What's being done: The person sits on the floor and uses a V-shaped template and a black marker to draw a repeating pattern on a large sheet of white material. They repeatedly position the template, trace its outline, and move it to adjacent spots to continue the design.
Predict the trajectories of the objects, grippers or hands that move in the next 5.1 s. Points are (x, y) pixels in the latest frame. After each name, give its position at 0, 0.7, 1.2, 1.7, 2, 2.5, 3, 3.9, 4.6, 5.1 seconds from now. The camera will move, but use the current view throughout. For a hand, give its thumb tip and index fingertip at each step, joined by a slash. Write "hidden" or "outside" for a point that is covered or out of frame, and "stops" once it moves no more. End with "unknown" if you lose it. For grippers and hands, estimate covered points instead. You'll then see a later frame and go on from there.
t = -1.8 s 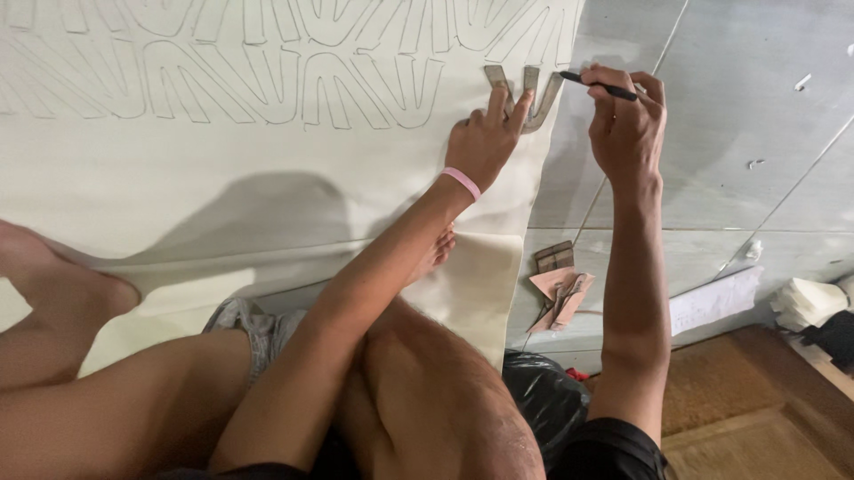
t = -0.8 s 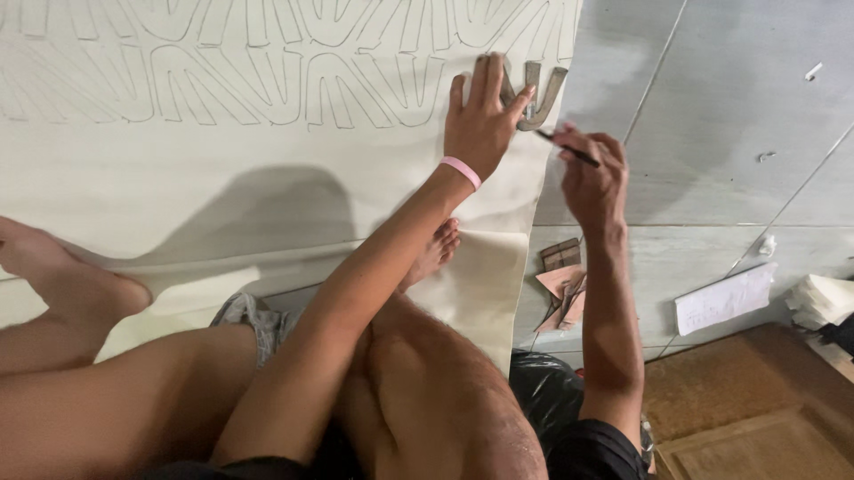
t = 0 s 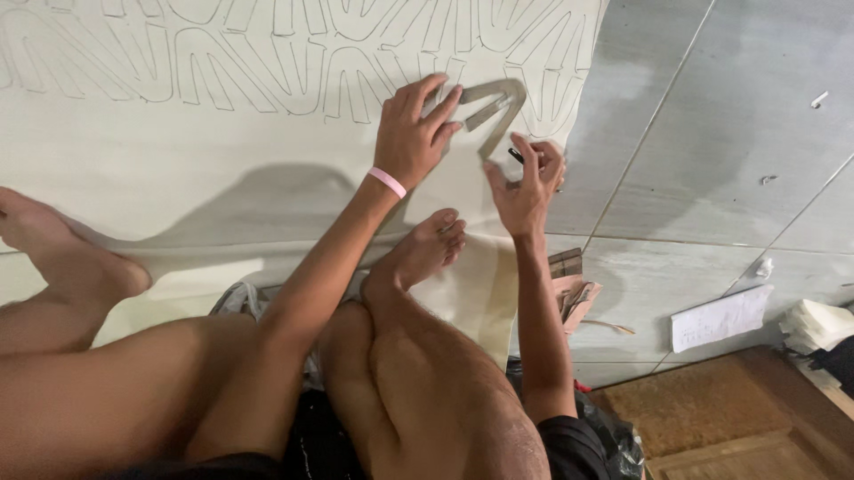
V-shaped three-pronged cardboard template: (494, 109) (491, 102) (488, 99) (487, 98) (487, 97) (487, 98) (497, 99) (481, 97) (497, 99) (487, 105)
black marker: (527, 164) (551, 156) (552, 156) (552, 155) (552, 155) (553, 155) (558, 158) (495, 93) (509, 161) (492, 153)
left hand: (456, 130)/(456, 92) (454, 135)/(456, 126) (454, 134)/(457, 120) (452, 133)/(457, 118) (453, 133)/(458, 120) (456, 133)/(457, 121) (460, 123)/(458, 115) (466, 125)/(507, 109) (467, 110)/(497, 98) (459, 121)/(481, 110)
right hand: (489, 167)/(516, 138) (520, 149)/(527, 133) (519, 139)/(532, 135) (520, 139)/(532, 136) (518, 138)/(531, 135) (519, 139)/(532, 136) (525, 140)/(542, 134) (494, 108)/(485, 104) (512, 162)/(505, 150) (495, 155)/(489, 146)

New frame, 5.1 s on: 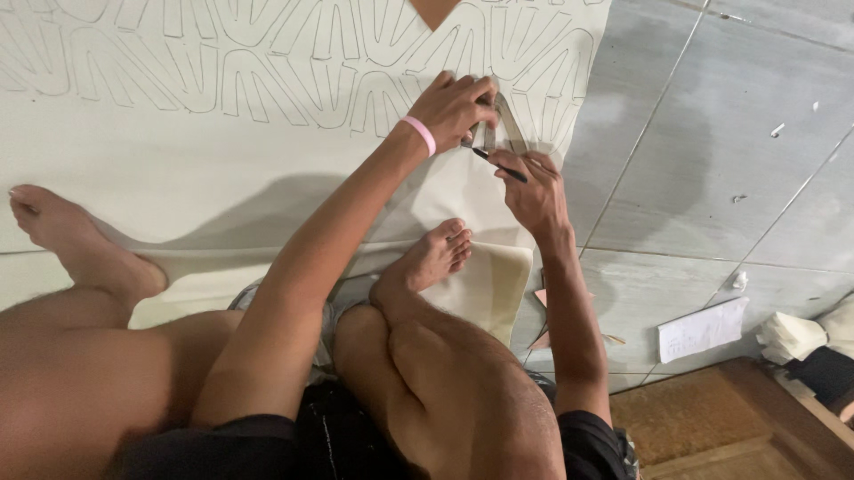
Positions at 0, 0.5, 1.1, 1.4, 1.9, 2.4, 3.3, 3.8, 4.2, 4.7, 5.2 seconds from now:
V-shaped three-pronged cardboard template: (492, 124) (491, 121) (500, 120) (503, 122) (546, 122) (516, 84) outside outside outside outside hidden
black marker: (500, 165) (505, 167) (523, 159) (526, 127) (556, 165) (592, 195) (509, 113) (507, 111) (488, 113) (486, 114) (481, 120)
left hand: (467, 139)/(488, 128) (465, 139)/(484, 127) (466, 133)/(481, 133) (467, 136)/(481, 133) (489, 128)/(497, 127) (475, 83)/(468, 56) outside outside outside outside outside
right hand: (503, 167)/(498, 159) (508, 167)/(501, 160) (524, 162)/(521, 158) (532, 130)/(522, 122) (554, 164)/(545, 156) (592, 194)/(583, 185) (481, 101)/(488, 92) (483, 99)/(487, 91) (463, 96)/(476, 86) (462, 100)/(473, 92) (456, 105)/(467, 93)

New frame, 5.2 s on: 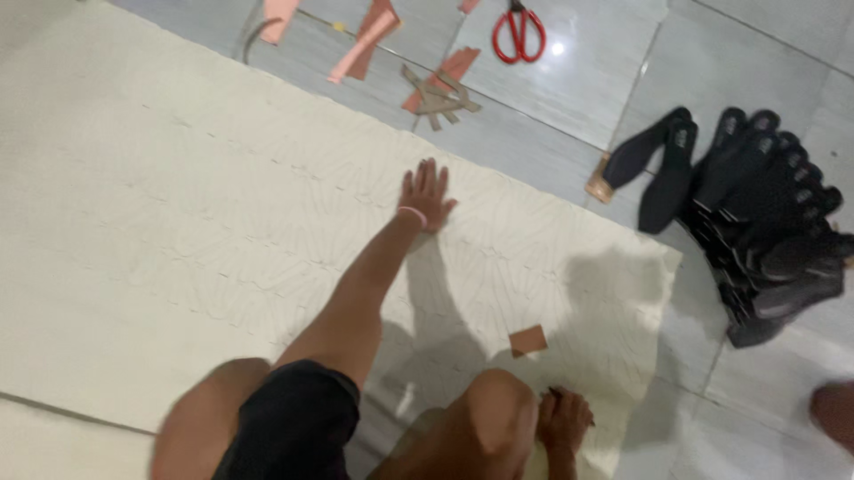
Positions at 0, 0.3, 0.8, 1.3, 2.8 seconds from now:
black marker: (570, 405) (572, 398) (555, 240) (499, 169) (506, 145)
left hand: (456, 203)/(444, 167) (451, 241)/(437, 173) (448, 250)/(445, 177) (368, 291)/(360, 268) (362, 282)/(356, 259)
right hand: (549, 390)/(556, 383) (551, 376)/(555, 373) (566, 253)/(569, 243) (497, 175)/(495, 165) (486, 174)/(490, 150)

